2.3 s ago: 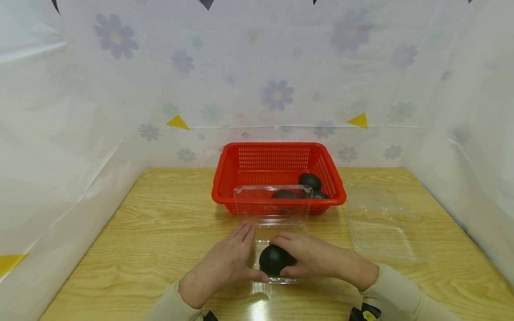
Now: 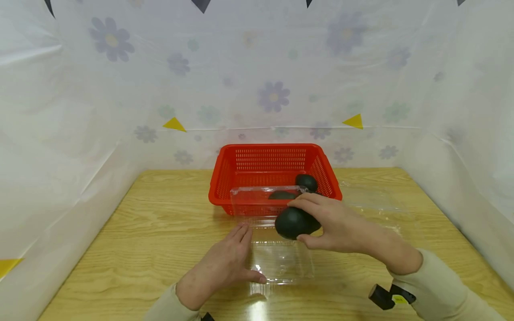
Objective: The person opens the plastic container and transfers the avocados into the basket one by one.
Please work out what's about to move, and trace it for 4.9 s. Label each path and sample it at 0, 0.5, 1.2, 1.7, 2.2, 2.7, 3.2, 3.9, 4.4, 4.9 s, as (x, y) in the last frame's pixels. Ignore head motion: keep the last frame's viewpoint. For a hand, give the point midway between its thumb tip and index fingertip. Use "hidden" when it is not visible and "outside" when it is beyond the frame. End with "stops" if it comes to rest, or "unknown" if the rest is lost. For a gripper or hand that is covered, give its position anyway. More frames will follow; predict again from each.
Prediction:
dark green avocado: (296, 223) (301, 209) (308, 190) (315, 177) (318, 174) (315, 180) (312, 185) (309, 184) (306, 184) (300, 183)
right hand: (295, 224) (299, 210) (305, 191) (313, 177) (317, 171) (314, 178) (310, 186) (308, 186) (305, 186) (299, 183)

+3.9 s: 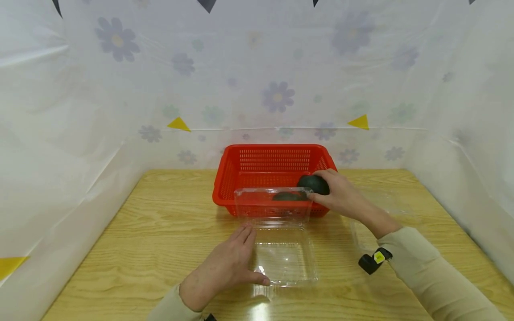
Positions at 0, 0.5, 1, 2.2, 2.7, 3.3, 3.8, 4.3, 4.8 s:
dark green avocado: (313, 185) (310, 186) (304, 184) (293, 186) stops
right hand: (312, 187) (309, 187) (304, 184) (305, 186) (321, 201) (321, 225) (302, 249) (301, 252) (292, 252)

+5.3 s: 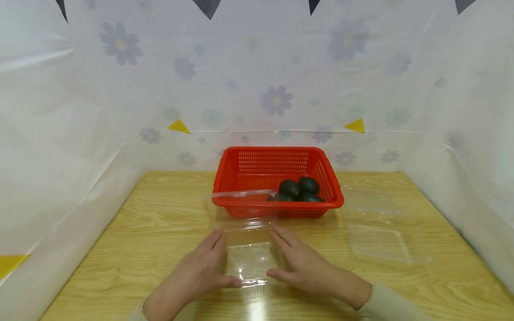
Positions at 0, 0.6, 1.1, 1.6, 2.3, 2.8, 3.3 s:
clear plastic clamshell container: (247, 239) (222, 240) (204, 240) (193, 239) (183, 238) (182, 237) (186, 234)
left hand: (235, 257) (213, 257) (198, 260) (187, 261) (173, 261) (172, 256) (177, 252)
right hand: (271, 250) (247, 245) (233, 244) (221, 243) unknown

